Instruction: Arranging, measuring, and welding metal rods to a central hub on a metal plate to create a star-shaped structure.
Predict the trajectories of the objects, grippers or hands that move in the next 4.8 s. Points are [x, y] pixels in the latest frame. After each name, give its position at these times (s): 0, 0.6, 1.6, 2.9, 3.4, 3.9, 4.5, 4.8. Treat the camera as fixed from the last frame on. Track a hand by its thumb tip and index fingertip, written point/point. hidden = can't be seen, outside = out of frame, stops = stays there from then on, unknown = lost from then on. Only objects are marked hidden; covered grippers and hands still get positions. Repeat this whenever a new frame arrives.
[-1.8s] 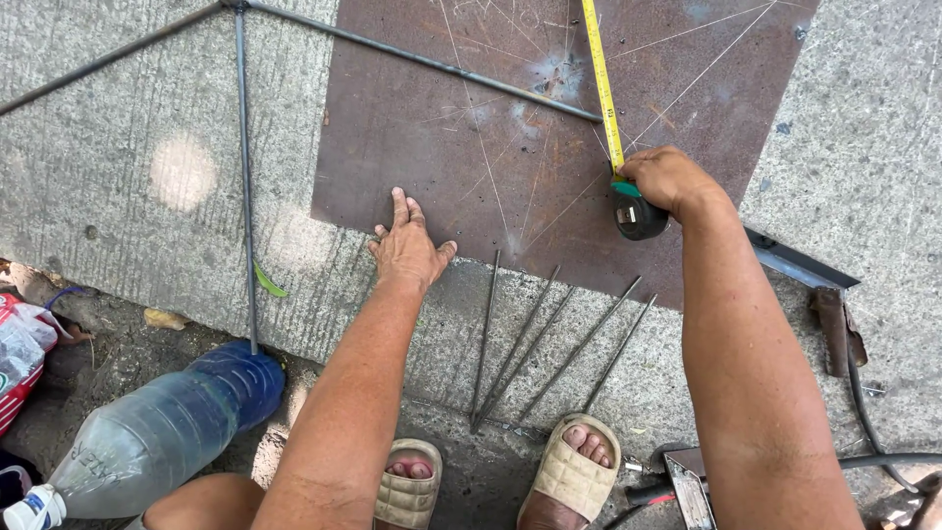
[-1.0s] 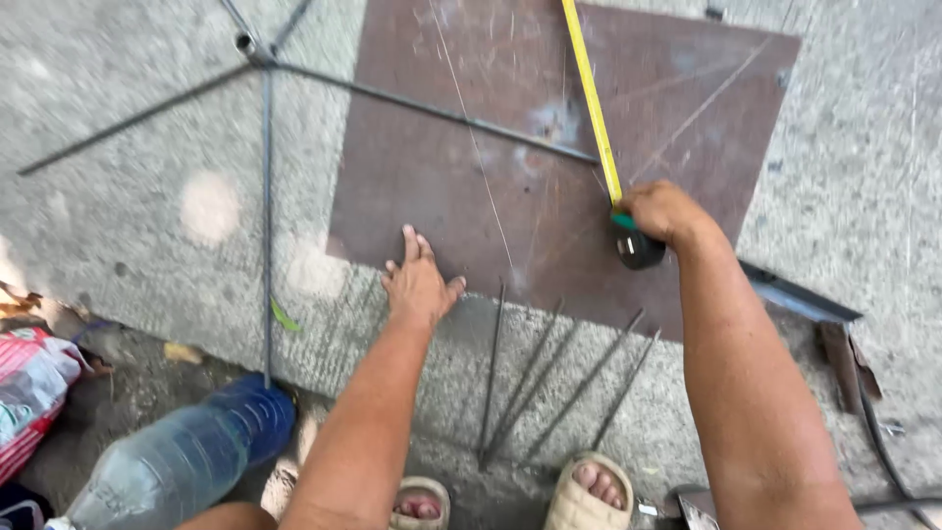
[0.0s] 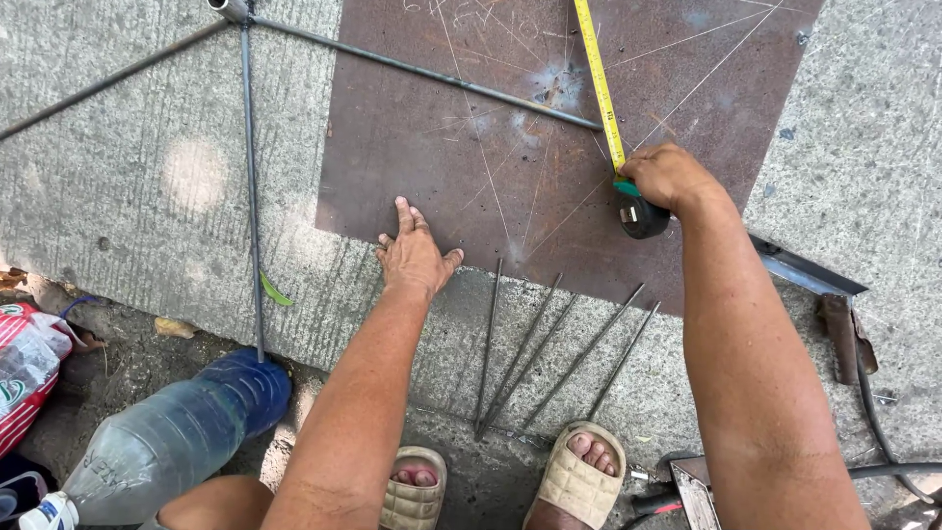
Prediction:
tape measure with yellow blade: [640, 211] [644, 216] [676, 268] [669, 437] stops
star-shaped steel rod frame with hub: [240, 15] [240, 15] [240, 15] [229, 88] [196, 91] [318, 54] [338, 29] [282, 123]
left hand: [457, 256]/[414, 215] [459, 255]/[415, 214] [482, 192]/[449, 186] [274, 234]/[260, 227] [264, 290]/[235, 277] [259, 268]/[257, 266] [402, 292]/[395, 278] [323, 295]/[317, 281]
right hand: [627, 176]/[621, 181] [630, 178]/[624, 183] [667, 224]/[664, 237] [653, 345]/[694, 349] [551, 146]/[570, 140] [610, 312]/[614, 307] [501, 287]/[508, 278] [601, 184]/[620, 170]

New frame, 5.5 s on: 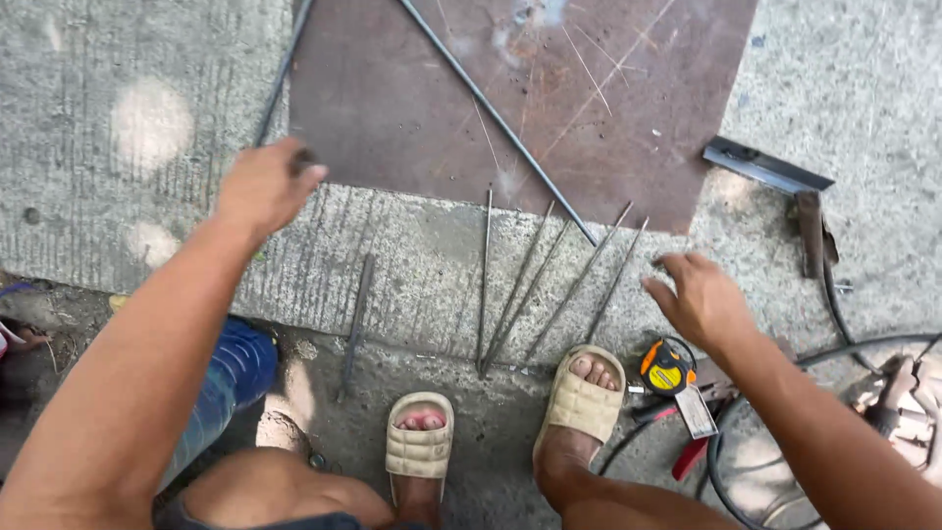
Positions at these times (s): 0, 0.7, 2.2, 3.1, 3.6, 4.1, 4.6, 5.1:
tape measure with yellow blade: [665, 368] [636, 382] [677, 223] [663, 232] [607, 312] [611, 312] [675, 329] [654, 332]
star-shaped steel rod frame with hub: [409, 7] [409, 7] [409, 7] [409, 7] [409, 7] [409, 7] [406, 21] [388, 31]
left hand: [319, 182]/[308, 169] [632, 355]/[625, 349] [538, 214]/[524, 165] [541, 213]/[526, 164] [546, 215]/[529, 161] [545, 217]/[529, 163] [546, 175]/[521, 195] [534, 235]/[521, 233]
right hand: [646, 286]/[660, 265] [635, 382]/[636, 357] [691, 191]/[675, 182] [677, 203]/[661, 197] [611, 287]/[607, 279] [607, 288]/[602, 278] [676, 322]/[712, 301] [634, 336]/[667, 313]

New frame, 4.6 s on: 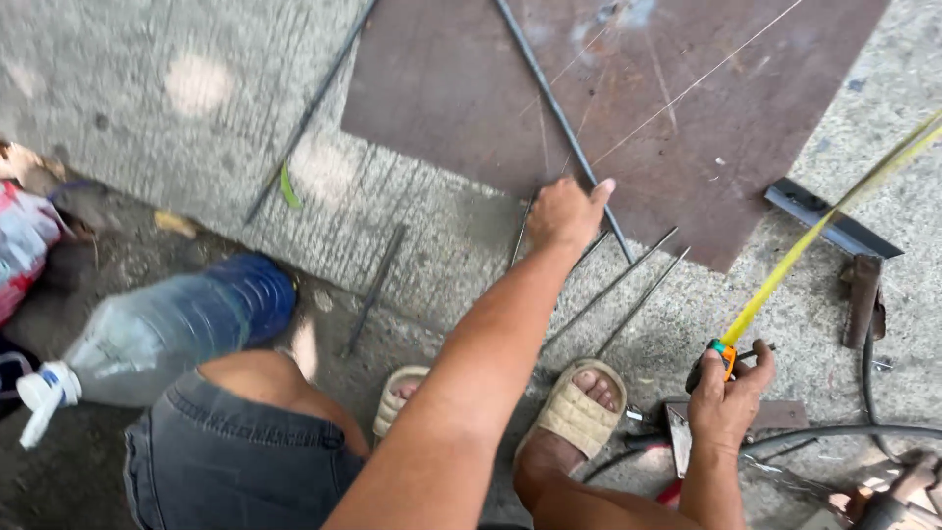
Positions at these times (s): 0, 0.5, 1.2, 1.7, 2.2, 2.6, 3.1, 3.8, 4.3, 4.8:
tape measure with yellow blade: [715, 365] [692, 366] [683, 383] stops
star-shaped steel rod frame with hub: [505, 9] [486, 16] [389, 31] [414, 16] [455, 64] [452, 70] [449, 73] [502, 41] [601, 52] outside
left hand: [607, 186]/[577, 202] [583, 244]/[570, 240] [403, 262]/[404, 273] [403, 277]/[409, 316] [427, 276]/[437, 315] [430, 277]/[439, 317] [439, 275]/[450, 313] [469, 288]/[456, 333] [502, 273]/[498, 316] [507, 246]/[492, 284]
right hand: [716, 359]/[759, 346] [667, 366]/[706, 349] [751, 117]/[785, 77] [751, 80]/[776, 107] [759, 124]/[765, 138] [737, 133]/[775, 149] [723, 140]/[758, 162] [801, 128]/[824, 149] [736, 153]/[776, 179] [705, 170]/[729, 203]

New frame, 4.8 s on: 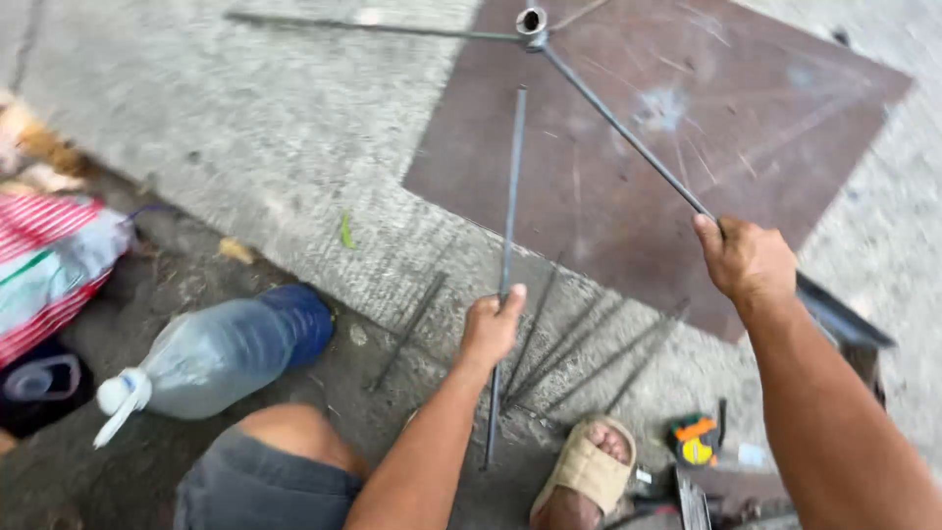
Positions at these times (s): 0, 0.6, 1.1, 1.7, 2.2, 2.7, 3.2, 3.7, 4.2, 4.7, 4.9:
star-shaped steel rod frame with hub: [533, 32] [603, 70] [544, 157] stops
long steel rod: [505, 280] [521, 286] [543, 274] [549, 273] [556, 285] [556, 285] [556, 285] [556, 285] [556, 285] [547, 241] [557, 252]
bunch of thin welding electrodes: [601, 353] [601, 353] [601, 353] [601, 353] [601, 353] [622, 381] [692, 426] [732, 434] [714, 436] stops
single thin welding electrode: [536, 321] [536, 321] [536, 321] [536, 321] [536, 321] [535, 318] [553, 310] [526, 307] [623, 327] stops
left hand: [521, 291]/[507, 328] [522, 330]/[517, 342] [546, 312]/[533, 313] [560, 310]/[546, 305] [556, 362]/[528, 363] [550, 371]/[537, 364] [550, 355]/[534, 350] [529, 337]/[519, 336] [609, 326]/[588, 326] [560, 362]/[543, 360] [557, 351]/[537, 349]
right hand: [707, 221]/[730, 251] [775, 257]/[786, 245] [553, 465]/[557, 457] [589, 444]/[597, 442] [622, 389]/[627, 374] [592, 374]/[605, 362] [686, 435]/[695, 414] [691, 438]/[707, 421] [862, 362]/[899, 349] [844, 355]/[873, 359] [845, 356]/[871, 362]

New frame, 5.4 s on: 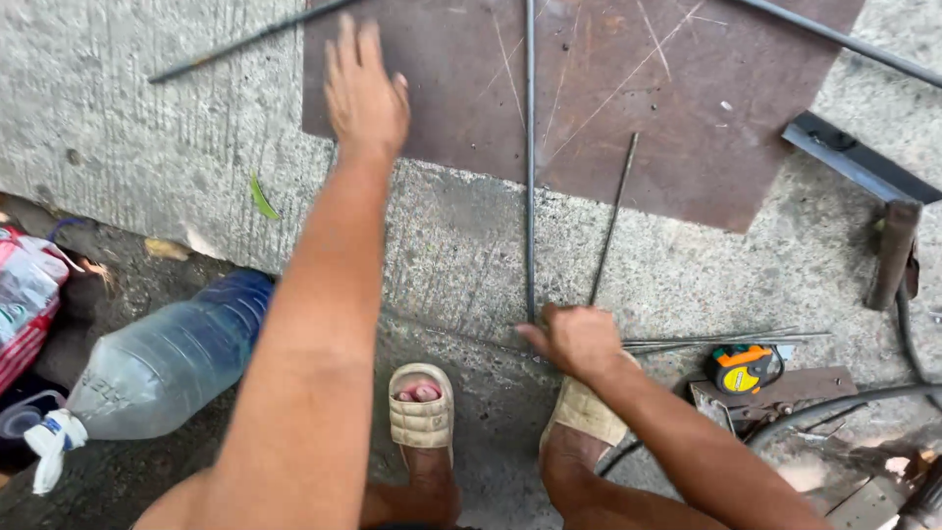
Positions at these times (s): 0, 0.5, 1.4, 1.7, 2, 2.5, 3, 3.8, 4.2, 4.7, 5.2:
tape measure with yellow blade: [742, 368] [742, 368] [742, 368] [742, 368] [742, 368] [742, 368] [791, 383] [654, 384] [552, 359] [604, 366] [586, 379]
star-shaped steel rod frame with hub: [265, 32] [382, 30] [239, 83] [448, 53] stops
long steel rod: [530, 162] [540, 150] [500, 151] [492, 150] [520, 228] [541, 167] stops
left hand: [393, 86]/[369, 35] [350, 57]/[340, 51] [344, 55]/[337, 55] [500, 174]/[491, 183] [519, 180]/[497, 174] [776, 510]/[771, 474] [638, 395]/[626, 385] [674, 389]/[632, 365] [564, 359]/[559, 351] [605, 360]/[594, 353] [579, 371]/[568, 363]
right hand: [528, 330]/[563, 337] [535, 317]/[552, 317] [526, 300]/[540, 302] [525, 302]/[544, 303] [638, 328]/[658, 335] [754, 381]/[773, 395] [743, 378]/[815, 359] [674, 363]/[672, 360] outside [740, 217]/[732, 229] [788, 161]/[760, 177]

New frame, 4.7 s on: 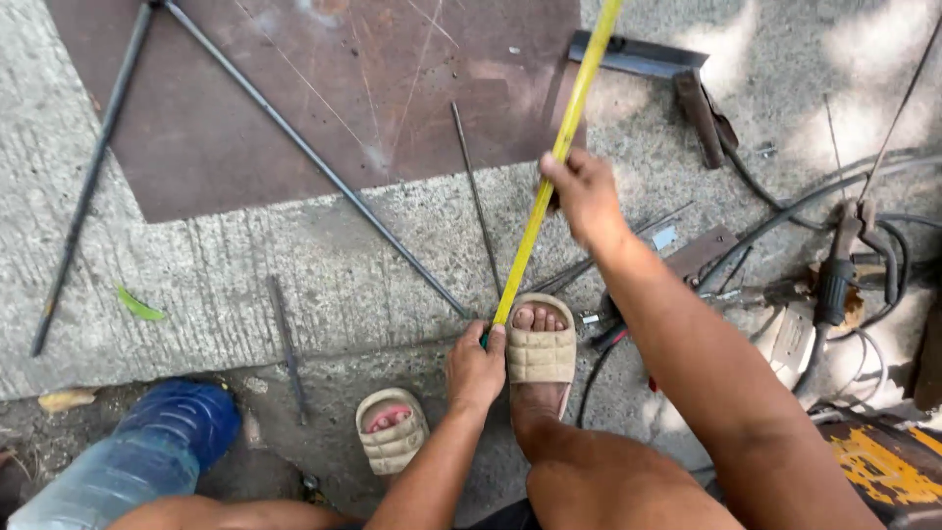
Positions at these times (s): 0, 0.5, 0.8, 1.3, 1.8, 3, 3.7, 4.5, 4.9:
tape measure with yellow blade: [487, 339] [478, 358] [473, 356] [473, 357] [452, 328] [452, 329] [460, 343] [459, 351] [471, 356]
long steel rod: [318, 160] [318, 160] [318, 160] [318, 160] [318, 160] [370, 215] [312, 175] [327, 191] [338, 195]
left hand: [497, 331]/[492, 328] [486, 350]/[479, 346] [480, 349]/[473, 346] [481, 347]/[474, 343] [458, 325]/[455, 321] [453, 326]/[447, 323] [464, 343]/[458, 339] [464, 347]/[466, 341] [479, 351]/[479, 342]
right hand: [544, 158]/[546, 170] [556, 94]/[543, 116] [555, 96]/[542, 120] [548, 98]/[539, 118] [470, 256]/[481, 251] [422, 273]/[441, 264] [430, 290]/[449, 282] [435, 285]/[453, 286] [437, 285]/[455, 283]

